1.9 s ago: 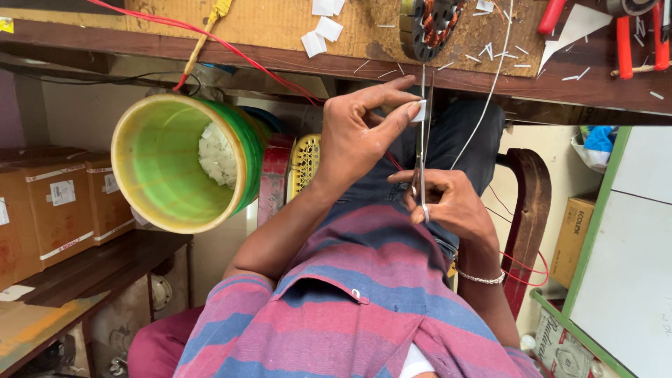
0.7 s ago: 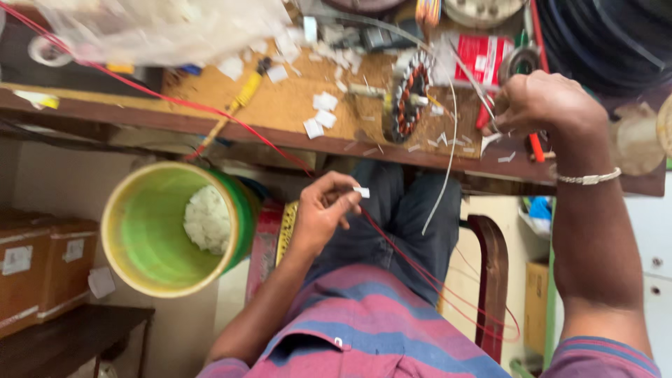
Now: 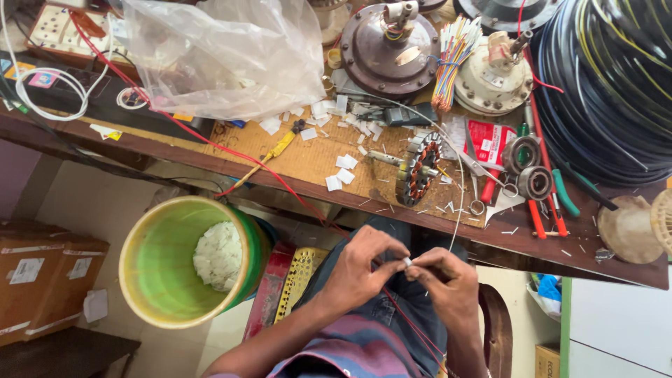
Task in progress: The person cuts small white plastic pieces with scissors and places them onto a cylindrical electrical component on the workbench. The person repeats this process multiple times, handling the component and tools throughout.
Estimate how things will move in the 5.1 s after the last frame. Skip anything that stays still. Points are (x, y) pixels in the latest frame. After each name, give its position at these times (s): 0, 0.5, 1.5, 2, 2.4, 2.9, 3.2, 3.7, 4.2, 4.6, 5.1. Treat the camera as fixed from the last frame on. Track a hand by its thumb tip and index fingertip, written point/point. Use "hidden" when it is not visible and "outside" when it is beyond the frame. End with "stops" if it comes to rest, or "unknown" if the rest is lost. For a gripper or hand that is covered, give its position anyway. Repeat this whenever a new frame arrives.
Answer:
copper-wound motor stator with shaft: (419, 169) (419, 169) (419, 169) (412, 160) (405, 163) (409, 161) (407, 159) (405, 165) (412, 163) (412, 172) (412, 172)
small white plastic piece: (407, 262) (411, 262) (412, 258) (408, 174) (403, 171) (413, 169) hidden hidden hidden hidden hidden
left hand: (401, 264)/(403, 253) (405, 262)/(398, 261) (415, 263)/(405, 257) (406, 192)/(395, 163) (402, 188)/(396, 155) (407, 191)/(395, 155) (404, 190)/(396, 152) (401, 184)/(390, 160) (410, 182)/(401, 148) (332, 164)/(325, 148) (325, 180)/(316, 165)
right hand: (413, 270)/(416, 266) (415, 262)/(419, 255) (411, 261)/(420, 260) (410, 175)/(415, 171) (404, 168)/(406, 165) (418, 167)/(421, 161) (410, 171)/(413, 164) (429, 179)/(427, 172) (427, 177)/(418, 160) (446, 195)/(437, 165) (460, 206)/(454, 197)

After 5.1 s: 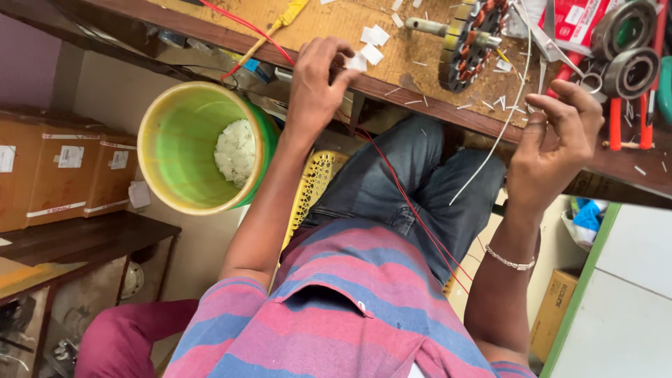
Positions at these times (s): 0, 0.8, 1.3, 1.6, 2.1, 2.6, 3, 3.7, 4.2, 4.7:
metal scissors: (549, 48) (566, 71) (614, 86) (611, 189) (426, 195) (415, 190) (408, 187) (498, 175) (516, 202) (532, 209)
small white plastic piece: (356, 63) (384, 126) (380, 135) (403, 137) (434, 154) (419, 143) (413, 146) (408, 155) (426, 195) hidden
left hand: (356, 73)/(344, 52) (384, 132)/(380, 125) (386, 139)/(383, 130) (405, 143)/(409, 136) (430, 156)/(434, 117) (418, 142)/(425, 138) (413, 143)/(420, 141) (409, 145)/(419, 143) (423, 201)/(448, 175) (430, 193)/(444, 187)
right hand: (536, 110)/(532, 97) (564, 110)/(591, 85) (607, 135)/(630, 104) (512, 199)/(521, 193) (423, 271)/(382, 226) (405, 252)/(381, 208) (389, 249)/(380, 221) (441, 207)/(435, 186) (430, 203)/(448, 187) (434, 193)/(449, 182)

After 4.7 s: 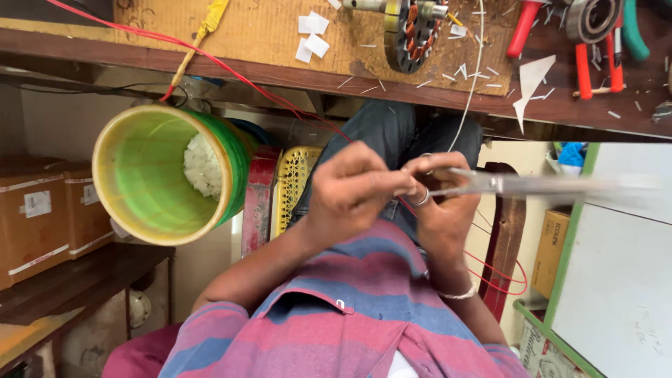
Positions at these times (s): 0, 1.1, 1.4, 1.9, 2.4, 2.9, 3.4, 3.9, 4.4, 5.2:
metal scissors: (502, 185) (378, 196) (375, 198) (483, 159) (486, 155) (395, 179) (395, 180) (414, 173) (628, 6) outside
small white plastic piece: hidden (358, 148) (356, 161) (376, 151) (411, 168) (389, 137) (388, 138) (377, 125) (352, 150) (408, 157)
left hand: (396, 185)/(408, 179) (359, 154)/(365, 143) (351, 153)/(357, 150) (364, 148)/(369, 143) (398, 170)/(402, 159) (385, 135)/(387, 128) (385, 131)/(386, 126) (373, 119)/(377, 115) (349, 148)/(349, 141) (398, 157)/(397, 151)
right hand: (402, 183)/(417, 166) (384, 257)/(367, 231) (385, 259)/(369, 235) (402, 186)/(413, 149) (412, 172)/(426, 156) (386, 243)/(370, 197) (384, 240)/(374, 202) (393, 219)/(391, 197) (583, 69)/(624, 61) (540, 106)/(523, 103)

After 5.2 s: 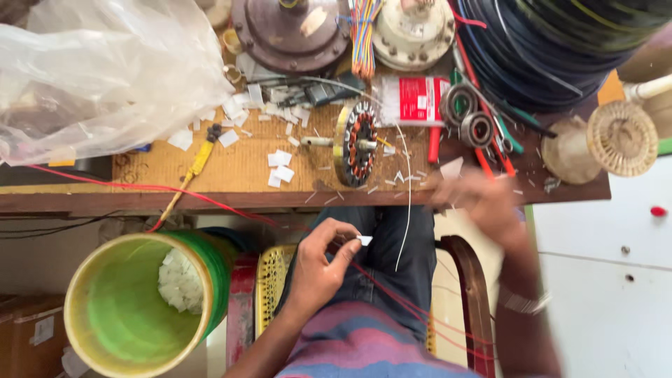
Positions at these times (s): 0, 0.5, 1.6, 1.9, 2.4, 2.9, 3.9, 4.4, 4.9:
copper-wound motor stator with shaft: (356, 144) (356, 144) (356, 144) (356, 144) (341, 139) (341, 139) (344, 138) (342, 141) (350, 134)
small white plastic piece: (364, 240) (376, 249) (381, 266) (369, 261) (341, 160) (339, 149) hidden hidden hidden
left hand: (357, 242)/(355, 238) (369, 251)/(368, 244) (389, 282)/(377, 276) (368, 263)/(357, 265) (351, 174)/(313, 146) (345, 171)/(323, 136) (349, 170)/(323, 135) (337, 180)/(301, 146) (272, 157)/(258, 148)
right hand: (446, 188)/(434, 188) (380, 256)/(380, 251) (381, 259)/(384, 255) (363, 269)/(377, 262) (347, 157)/(352, 159) (338, 145)/(341, 143) (348, 140)/(349, 134) (342, 161)/(342, 158) (374, 187)/(377, 185)

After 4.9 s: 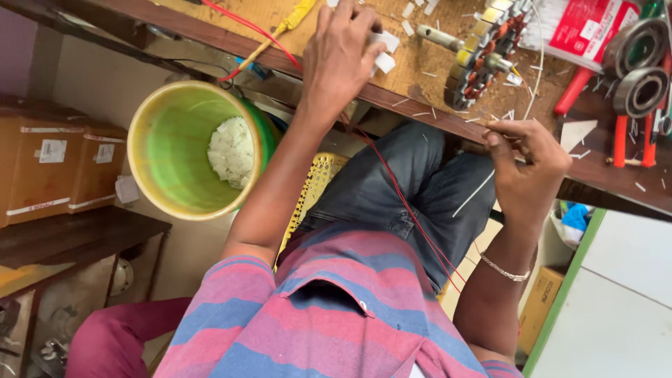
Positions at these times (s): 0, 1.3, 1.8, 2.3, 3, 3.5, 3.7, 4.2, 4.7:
metal scissors: hidden hidden hidden hidden outside (610, 201) (507, 206) (437, 197) (428, 195)
small white plastic piece: (376, 39) (347, 44) (350, 46) (333, 53) (358, 65) (388, 65) (451, 150) (439, 155) (432, 150)
left hand: (383, 47)/(373, 28) (357, 53)/(350, 34) (357, 52)/(349, 36) (348, 52)/(336, 50) (363, 57)/(369, 58) (395, 71)/(396, 55) (440, 136)/(442, 122) (445, 154)/(451, 145) (436, 153)/(440, 142)
right hand: (491, 130)/(495, 130) (593, 93)/(618, 72) unknown

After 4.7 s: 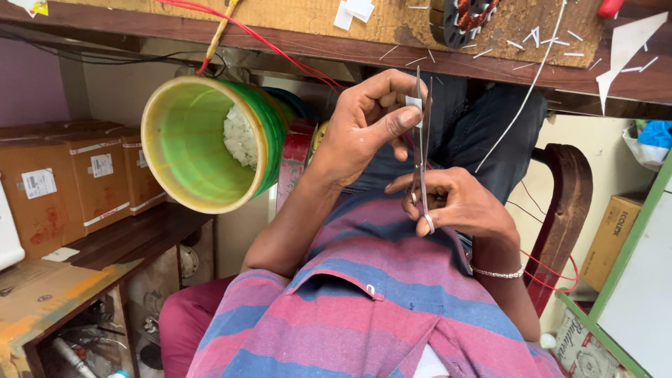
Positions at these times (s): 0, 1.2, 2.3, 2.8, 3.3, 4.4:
metal scissors: (421, 163) (561, 121) (539, 122) (423, 171) (415, 164) (514, 134)
small white plastic piece: (414, 109) (405, 134) hidden (411, 116) (395, 109) (412, 114)
left hand: (416, 114)/(423, 97) (412, 123)/(429, 103) (434, 147)/(443, 140) (407, 118)/(425, 96) (391, 110)/(405, 97) (397, 116)/(404, 108)
right hand: (413, 237)/(392, 195) (460, 165)/(465, 125) (433, 156)/(442, 134) (424, 250)/(386, 203) (416, 237)/(395, 199) (449, 189)/(439, 159)

